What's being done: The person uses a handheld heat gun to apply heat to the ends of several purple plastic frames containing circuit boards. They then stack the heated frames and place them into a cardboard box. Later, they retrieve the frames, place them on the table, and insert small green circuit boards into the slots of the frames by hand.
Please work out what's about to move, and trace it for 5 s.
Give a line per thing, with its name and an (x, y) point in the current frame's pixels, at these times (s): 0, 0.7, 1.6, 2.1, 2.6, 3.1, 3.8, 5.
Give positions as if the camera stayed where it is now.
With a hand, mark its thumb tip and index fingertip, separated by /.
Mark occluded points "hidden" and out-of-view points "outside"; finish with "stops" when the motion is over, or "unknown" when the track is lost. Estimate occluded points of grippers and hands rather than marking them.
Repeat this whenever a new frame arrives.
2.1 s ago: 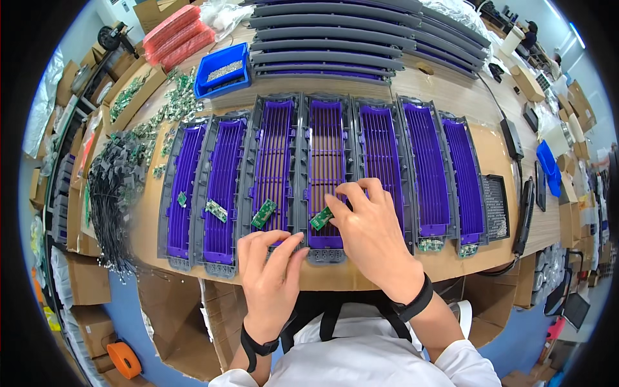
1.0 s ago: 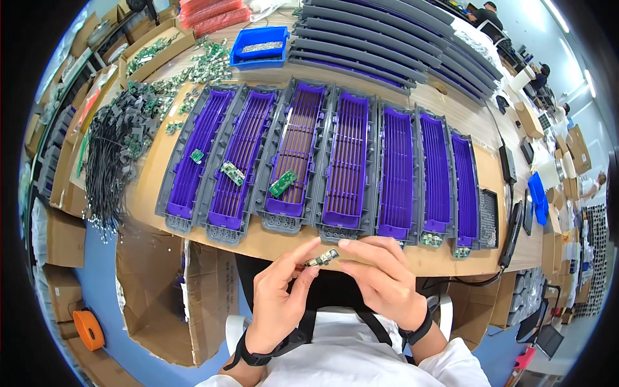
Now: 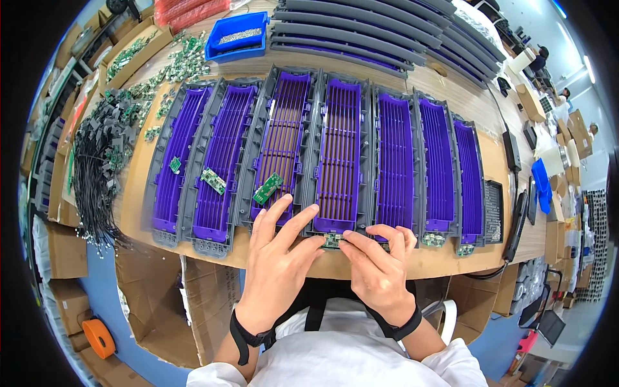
small green circuit board: (267, 189) (267, 190) (286, 245) (268, 236) (270, 230) stops
left hand: (314, 254)/(319, 241) (262, 209)/(255, 187) (276, 248)/(276, 236) (242, 257)/(239, 244) (261, 241)/(262, 228) (251, 237)/(255, 227) (220, 234)/(225, 225) (168, 237)/(164, 224)
right hand: (354, 256)/(348, 244) (350, 262)/(342, 248) (292, 257)/(291, 241) (294, 255)/(286, 239) (291, 246)/(286, 232) (312, 284)/(301, 257) (407, 308)/(416, 293) (404, 326)/(408, 321)

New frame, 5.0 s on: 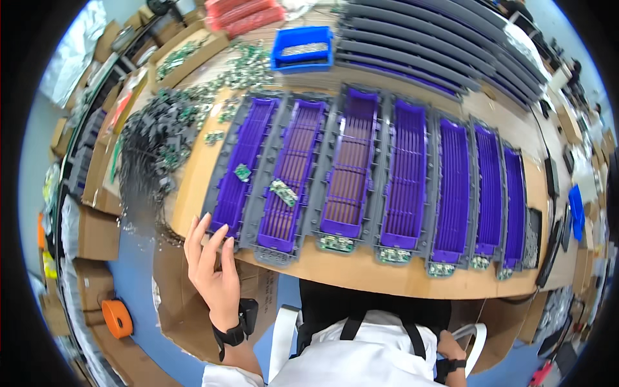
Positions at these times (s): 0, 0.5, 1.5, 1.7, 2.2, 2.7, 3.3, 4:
small green circuit board: (283, 193) (283, 193) (268, 261) (268, 257) (274, 254) stops
small green circuit board: (243, 173) (243, 173) (243, 173) (243, 173) (243, 173) (243, 173) (244, 174) (236, 269)
left hand: (227, 241)/(225, 228) (267, 205)/(271, 180) (261, 262)/(259, 249) (267, 267)/(263, 253) (268, 263)/(268, 252) (264, 260)/(263, 246) (247, 185)/(241, 165) (233, 253)/(243, 239)
right hand: (435, 344)/(439, 340) (377, 334)/(362, 324) (289, 271)/(285, 265) (289, 265)/(285, 261) (296, 266)/(288, 255) (305, 268)/(287, 254) (304, 275)/(287, 266) (265, 267)/(248, 258)

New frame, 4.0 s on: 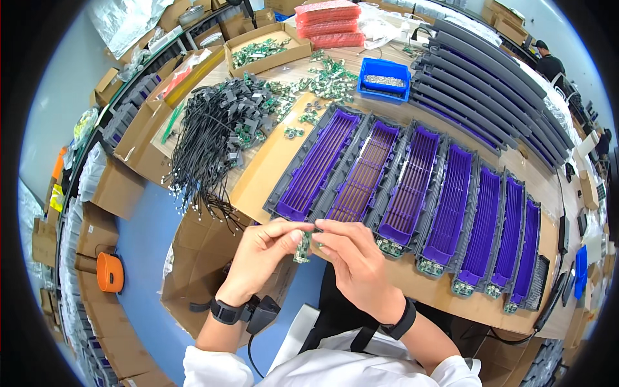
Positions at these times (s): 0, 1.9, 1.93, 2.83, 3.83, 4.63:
small green circuit board: (303, 247) (291, 223) (292, 223) (297, 228) stops
black electric screwdriver: (551, 303) (551, 303) (551, 303) (551, 303) (558, 304) (581, 319)
left hand: (300, 234)/(310, 224) (280, 230)/(282, 220) (280, 230)/(282, 220) (263, 220)/(268, 208) (492, 316)/(501, 310) (490, 309)/(498, 306)
right hand: (327, 251)/(320, 238) (299, 233)/(299, 228) (299, 233)/(300, 228) (412, 310)/(418, 290) (556, 308)/(559, 302) unknown

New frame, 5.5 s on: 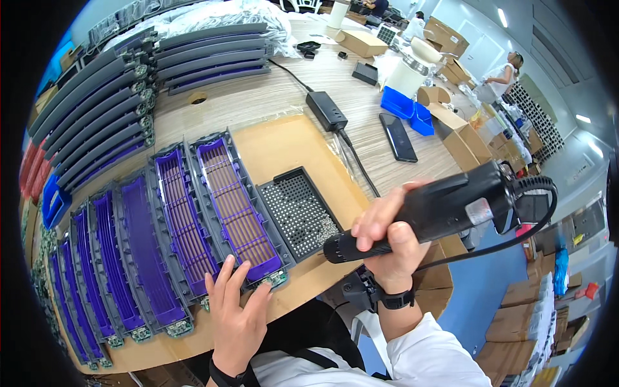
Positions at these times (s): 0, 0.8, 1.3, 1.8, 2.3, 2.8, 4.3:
black electric screwdriver: (426, 213) (389, 229) (394, 211) (384, 209) (383, 258) (359, 277) (389, 240)
right hand: (386, 232)/(407, 166) (363, 222)/(388, 175) (335, 212)/(360, 175) (330, 210)/(352, 175) (358, 248)/(399, 196) (316, 279)/(350, 232) (361, 237)/(386, 178)

